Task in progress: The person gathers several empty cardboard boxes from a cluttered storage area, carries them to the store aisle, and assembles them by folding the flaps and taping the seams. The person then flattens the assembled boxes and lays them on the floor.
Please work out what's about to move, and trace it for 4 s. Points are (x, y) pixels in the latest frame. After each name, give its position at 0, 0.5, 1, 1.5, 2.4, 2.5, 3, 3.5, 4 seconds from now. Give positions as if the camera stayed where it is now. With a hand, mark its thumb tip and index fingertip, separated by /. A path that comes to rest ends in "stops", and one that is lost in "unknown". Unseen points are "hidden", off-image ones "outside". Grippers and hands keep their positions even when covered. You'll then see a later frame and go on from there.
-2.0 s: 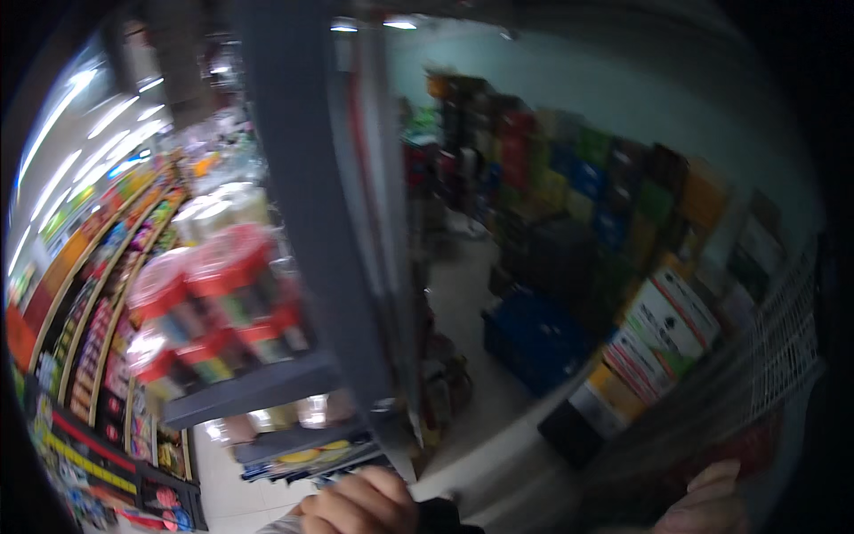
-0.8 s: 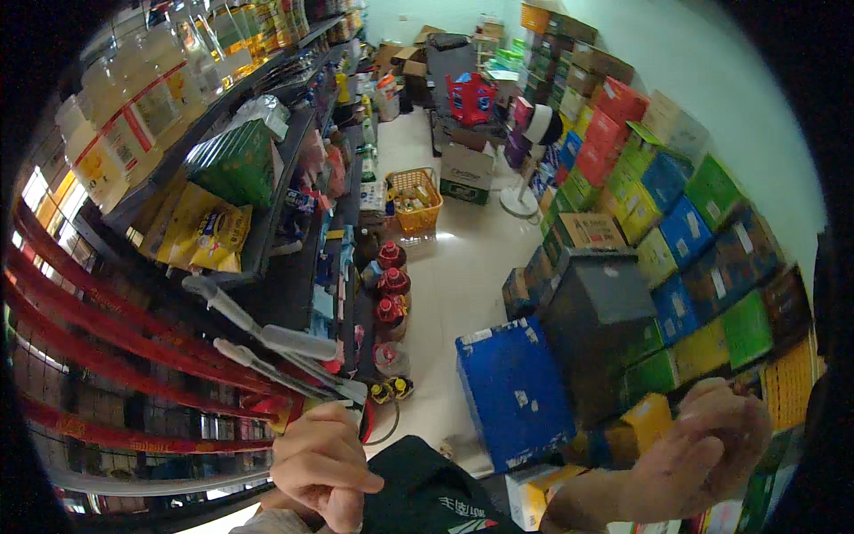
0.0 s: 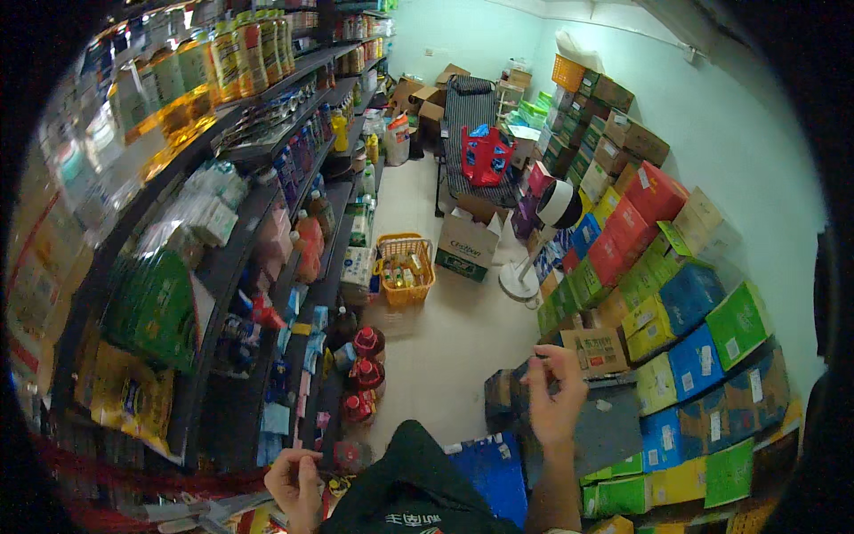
left hand: (305, 455)/(314, 464) (433, 240)/(434, 244) (437, 177)/(438, 182) (450, 153)/(448, 157) (460, 135)/(459, 139) (455, 136)/(453, 140) (435, 126)/(434, 129) (420, 108)/(419, 111) (418, 95)/(418, 98)
right hand: (534, 363)/(537, 351) (513, 249)/(512, 248) (504, 222)/(503, 223) (503, 215)/(503, 217) (495, 203)/(495, 206) (490, 201)/(490, 204) (458, 172)/(458, 174) (438, 132)/(438, 133) (436, 108)/(435, 109)

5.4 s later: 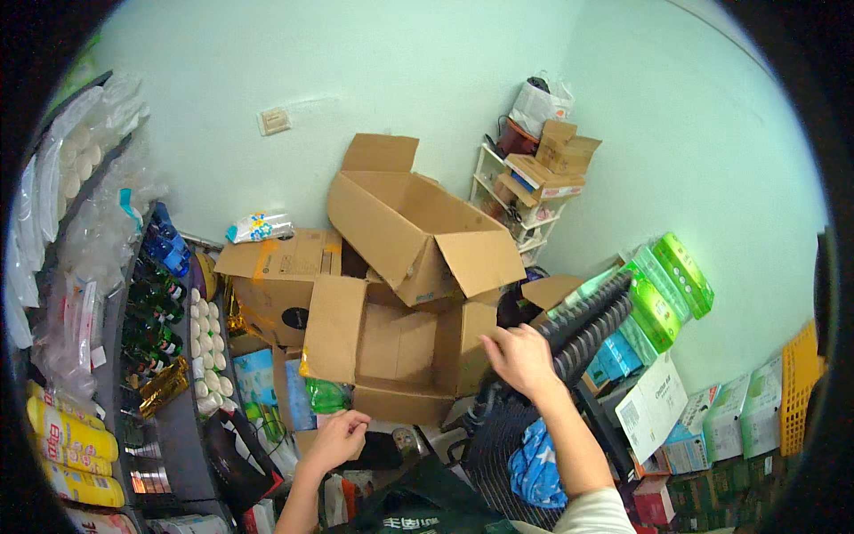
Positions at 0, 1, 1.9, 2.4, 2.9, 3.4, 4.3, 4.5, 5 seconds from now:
long brown cardboard box with blue print: (416, 227) (405, 212) (405, 245) (358, 246) stops
pack of plastic cups with flower label: (260, 228) (260, 228) (260, 228) (260, 228) (260, 228) (259, 227) (223, 267) (200, 331) (201, 454)
left hand: (364, 426)/(366, 420) (362, 378)/(363, 376) (271, 394)/(269, 387) (207, 416)/(184, 422) (207, 422)/(185, 430) (209, 424)/(186, 432) (208, 412)/(186, 419) (231, 408)/(201, 407) (215, 461)/(212, 463)
right hand: (487, 342)/(495, 344) (415, 249)/(435, 233) (453, 250)/(469, 239) (339, 249)/(333, 233) (247, 251)/(249, 250) (249, 247)/(249, 245) (231, 280)/(226, 279) (219, 327)/(207, 317) (234, 516)/(209, 504)

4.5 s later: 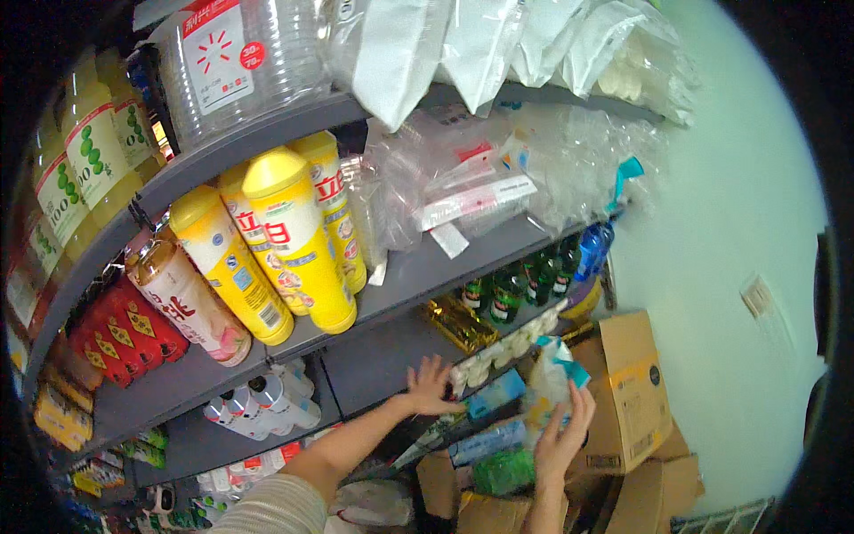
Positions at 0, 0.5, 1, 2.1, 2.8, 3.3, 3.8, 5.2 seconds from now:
long brown cardboard box with blue print: (659, 494) (659, 494) (659, 494) outside hidden hidden hidden (676, 489)
open brown cardboard box with yellow tape: (500, 515) (500, 515) (500, 515) outside outside outside outside outside
pack of plastic cups with flower label: (554, 387) (395, 420) (383, 358) stops
left hand: (461, 408)/(447, 364) (391, 419)/(386, 401) (376, 365)/(357, 344) outside/(544, 532) (517, 520)/(533, 509) outside (529, 504)/(524, 493) (504, 524)/(506, 508)
right hand: (564, 405)/(571, 384) (330, 467)/(333, 441) outside outside unknown

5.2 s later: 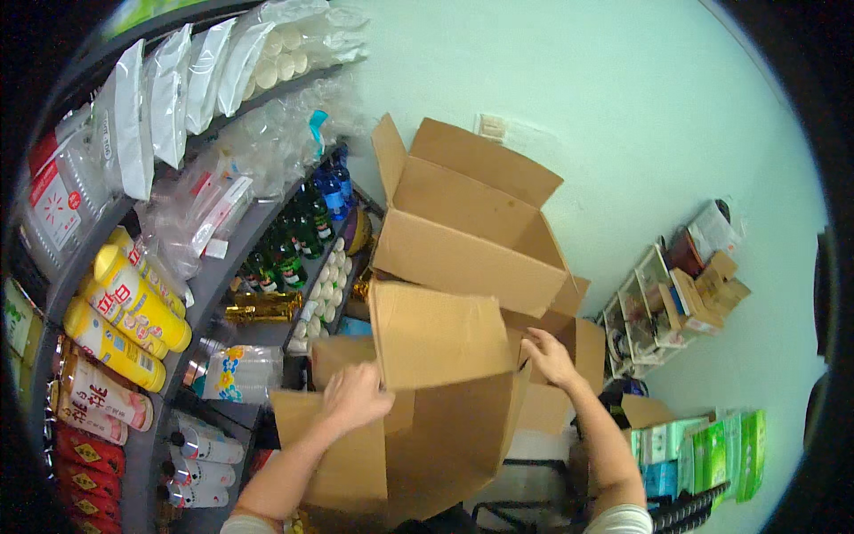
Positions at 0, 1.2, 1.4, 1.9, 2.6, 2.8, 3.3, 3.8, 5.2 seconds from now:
open brown cardboard box with yellow tape: (420, 407) (590, 220) (605, 130) (467, 194) (484, 199) stops
cardboard box with green leaf print: (558, 374) (558, 374) (558, 374) (558, 374) (558, 374) (558, 374) (579, 329) (614, 307) (560, 398)
right hand: (522, 343)/(532, 331) (689, 307)/(678, 301) (701, 239)/(694, 237) (563, 228)/(562, 231) (530, 412)/(523, 415) (505, 430)/(499, 440) (518, 417)/(511, 423) (520, 387)/(510, 401) (625, 430)/(610, 453)

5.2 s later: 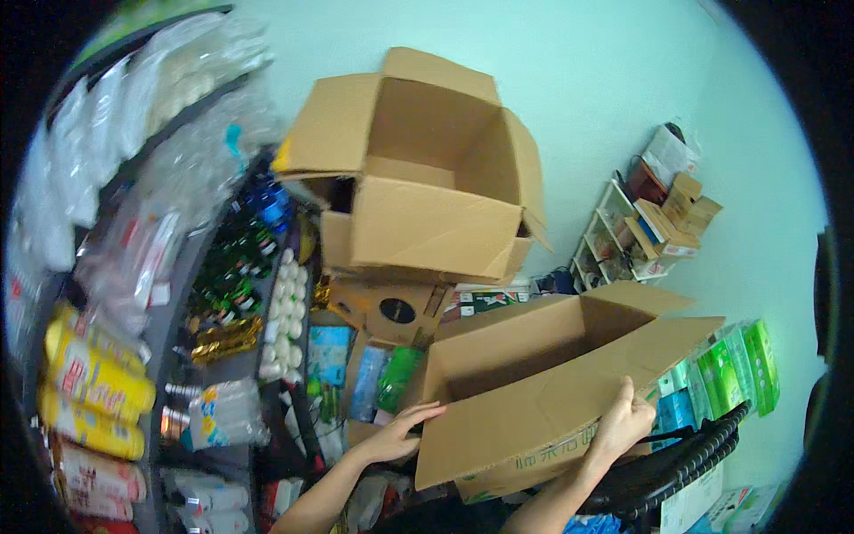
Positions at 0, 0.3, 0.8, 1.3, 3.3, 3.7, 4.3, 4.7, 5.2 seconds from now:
cardboard box with green leaf print: (540, 380) (544, 395) (483, 352) (423, 377) hidden hidden hidden hidden hidden
left hand: (431, 441)/(442, 408) (421, 447)/(427, 427) (326, 411)/(320, 395) (318, 457)/(309, 425) unknown
right hand: (629, 378)/(618, 406) (644, 419)/(629, 449) (553, 514)/(563, 499) (436, 516)/(403, 510) unknown

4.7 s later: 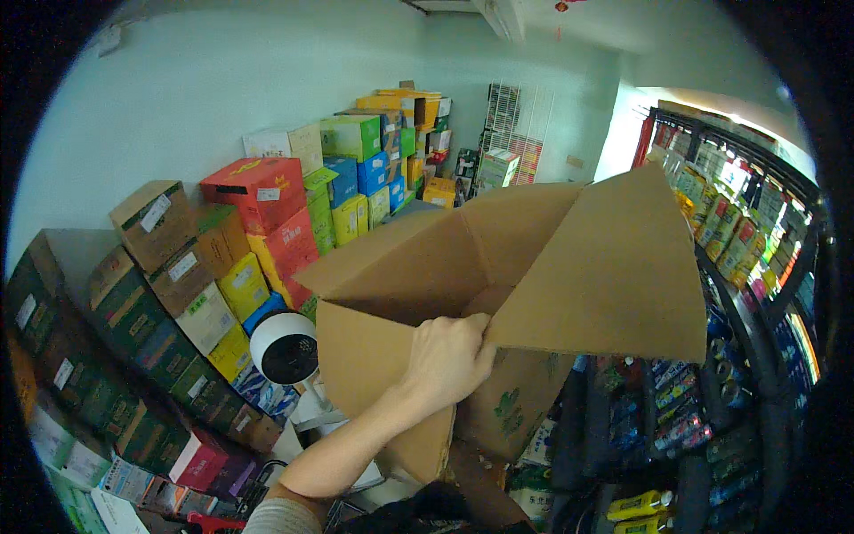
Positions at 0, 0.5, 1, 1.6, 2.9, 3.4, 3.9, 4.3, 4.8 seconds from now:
cardboard box with green leaf print: (500, 314) (512, 238) (532, 167) (553, 161) (572, 179) (590, 186) (602, 190) (600, 193) (610, 223)
left hand: (483, 337)/(481, 335) (496, 213)/(495, 211) (500, 144)/(491, 143) (526, 144)/(522, 146) (560, 159)/(563, 158) (588, 168)/(591, 168) (604, 175)/(609, 175) (607, 180)/(612, 181) (625, 211)/(629, 212)
right hand: (463, 394)/(441, 386) (485, 308)/(470, 304) (546, 234)/(538, 232) (562, 210)/(555, 207) (566, 206)/(562, 208) (587, 208)/(585, 208) (593, 208)/(594, 209) (586, 206)/(589, 211) (586, 237)/(590, 244)

